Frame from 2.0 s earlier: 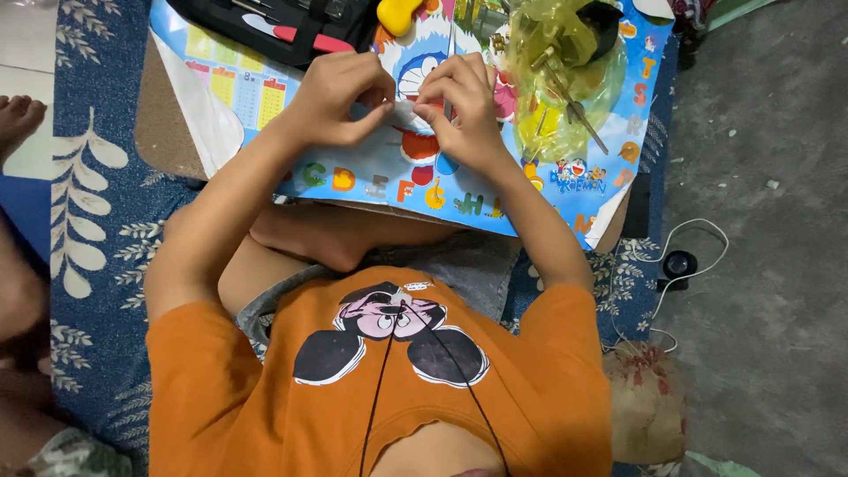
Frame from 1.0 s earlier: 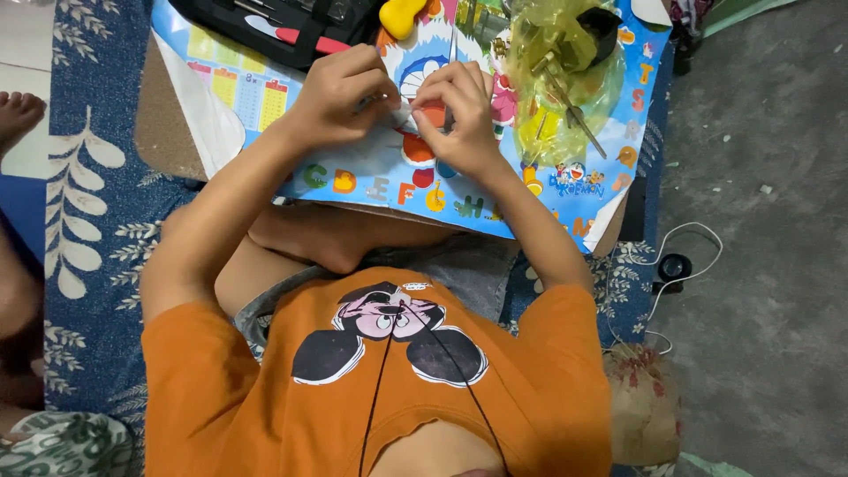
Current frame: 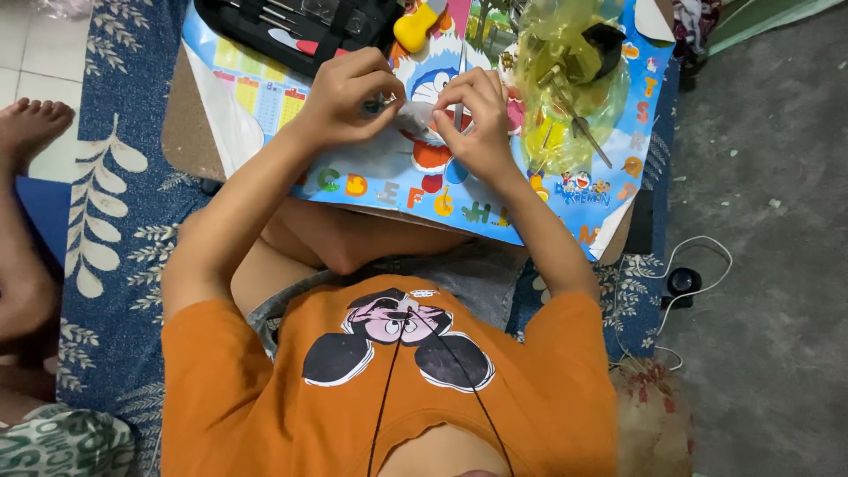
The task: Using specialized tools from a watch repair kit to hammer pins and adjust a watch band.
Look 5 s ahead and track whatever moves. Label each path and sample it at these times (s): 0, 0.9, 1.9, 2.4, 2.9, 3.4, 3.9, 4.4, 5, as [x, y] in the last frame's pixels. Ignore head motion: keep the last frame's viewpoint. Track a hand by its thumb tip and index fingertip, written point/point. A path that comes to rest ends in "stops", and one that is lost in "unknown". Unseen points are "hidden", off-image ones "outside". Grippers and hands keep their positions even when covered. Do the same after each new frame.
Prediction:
small clear plastic bag: [416, 117] [418, 118] [418, 119] [414, 121] [416, 125] [417, 110] [418, 114] [427, 158] [350, 285]
left hand: [398, 99]/[396, 95] [407, 108]/[405, 104] [405, 111]/[404, 104] [406, 111]/[405, 102] [409, 118]/[408, 110] [409, 91]/[408, 85] [414, 107]/[408, 108] [417, 163]/[406, 167] [347, 281]/[317, 293]
right hand: [436, 112]/[442, 114] [433, 115]/[438, 115] [430, 114]/[434, 117] [421, 117]/[428, 115] [421, 121]/[425, 124] [426, 103]/[424, 99] [411, 118]/[425, 115] [426, 169]/[449, 171] [606, 348]/[611, 371]

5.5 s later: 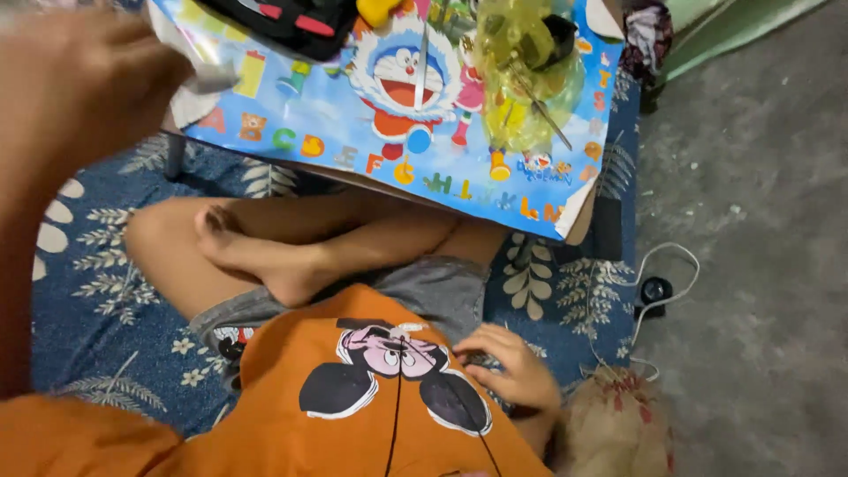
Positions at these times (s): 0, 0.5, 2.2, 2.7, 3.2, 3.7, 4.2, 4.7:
small clear plastic bag: [209, 74] hidden hidden hidden outside stops
right hand: [464, 377]/[457, 356] [367, 382]/[348, 366] [446, 391]/[465, 396] unknown

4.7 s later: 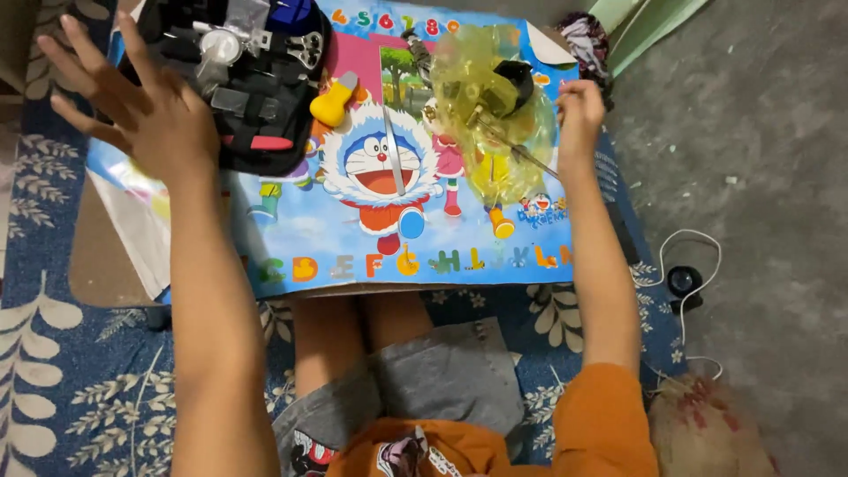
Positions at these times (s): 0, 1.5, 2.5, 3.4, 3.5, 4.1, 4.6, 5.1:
small watch hammer: [525, 155] [593, 102] [546, 153] [551, 130] [519, 152] [423, 245] [420, 242] [422, 231]
round silver metal watch part: hidden [524, 164] [526, 161] hidden hidden hidden [404, 210] [411, 209]
left hand: [149, 67]/[123, 8] [255, 114]/[217, 125] [249, 118]/[218, 127] [241, 110]/[215, 118] [232, 105]/[209, 115] [289, 149]/[272, 170] [388, 223]/[378, 210] [402, 225]/[390, 179]
right hand: [569, 99]/[565, 93] [578, 115]/[570, 108] [522, 168]/[526, 156] [549, 128]/[544, 126] [520, 133]/[513, 135] [418, 207]/[422, 213] [407, 211]/[412, 207] [411, 235]/[410, 193]

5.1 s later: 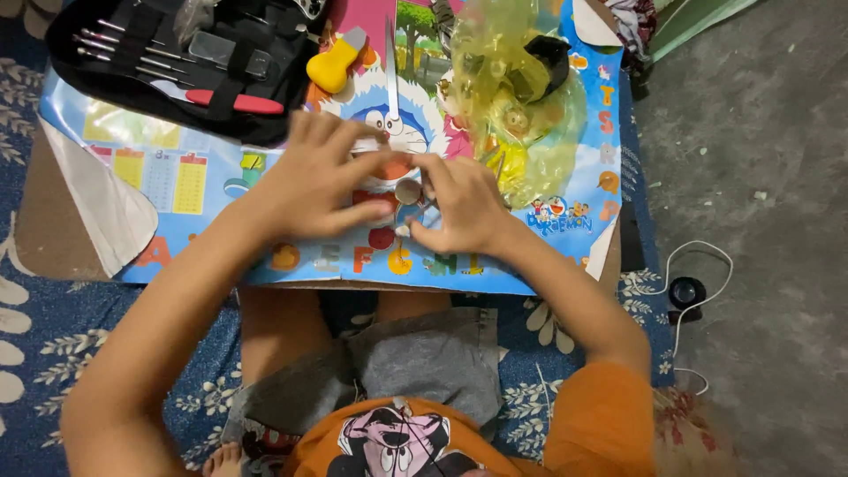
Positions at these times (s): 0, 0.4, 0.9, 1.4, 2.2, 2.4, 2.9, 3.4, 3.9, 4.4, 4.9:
small watch hammer: [419, 215] [440, 164] [448, 177] [450, 180] [448, 189] [443, 184] [449, 193] [439, 190] [451, 191] [457, 198] [450, 189]
left hand: [395, 210]/[387, 153] [393, 203]/[393, 165] [404, 204]/[403, 174] stops
right hand: [407, 218]/[409, 171] [452, 176]/[444, 169] [453, 174]/[450, 168] [451, 182]/[446, 181] [457, 187]/[435, 175] [458, 184]/[430, 168] [458, 189]/[430, 169] [458, 188]/[434, 172] stops

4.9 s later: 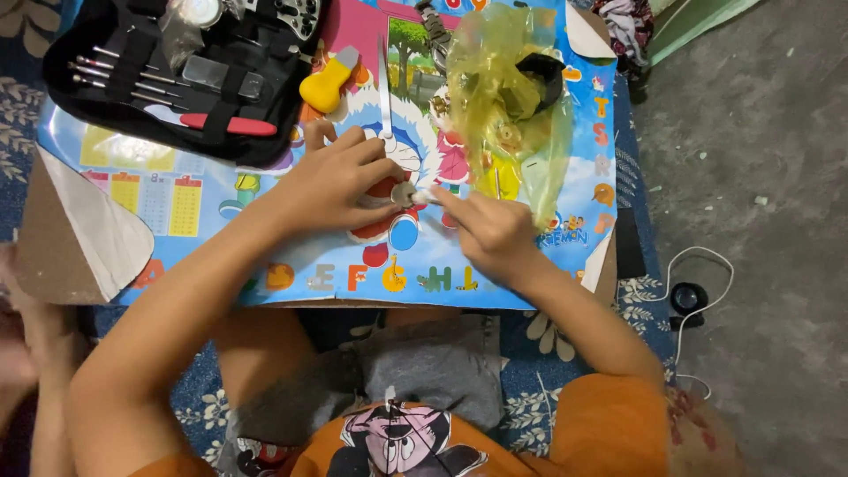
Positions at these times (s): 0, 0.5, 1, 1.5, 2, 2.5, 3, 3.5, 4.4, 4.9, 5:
small watch hammer: [445, 201] [436, 202] [435, 212] [451, 204] [461, 210] [457, 217] [536, 113] [459, 211] [507, 143] [483, 159] [479, 164]
yellow plastic bag: [510, 103] [510, 103] [510, 103] [510, 103] [510, 103] [510, 103] [523, 79] [526, 98] stops
left hand: [397, 210]/[394, 182] [399, 206]/[397, 192] [406, 214]/[396, 204] [385, 162]/[397, 150] [376, 156]/[391, 146] [383, 160]/[395, 153] [385, 165]/[395, 159] [380, 159]/[388, 157] [376, 156]/[381, 153] [200, 26]/outside [197, 29]/[167, 11]
right hand: [450, 204]/[432, 186] [440, 201]/[427, 188] [434, 210]/[429, 195] [470, 207]/[480, 212] [474, 218]/[482, 218] [479, 224]/[480, 241] [542, 135]/[529, 159] [471, 214]/[482, 217] [485, 169]/[508, 160] [499, 166]/[500, 164] [493, 169]/[496, 167]

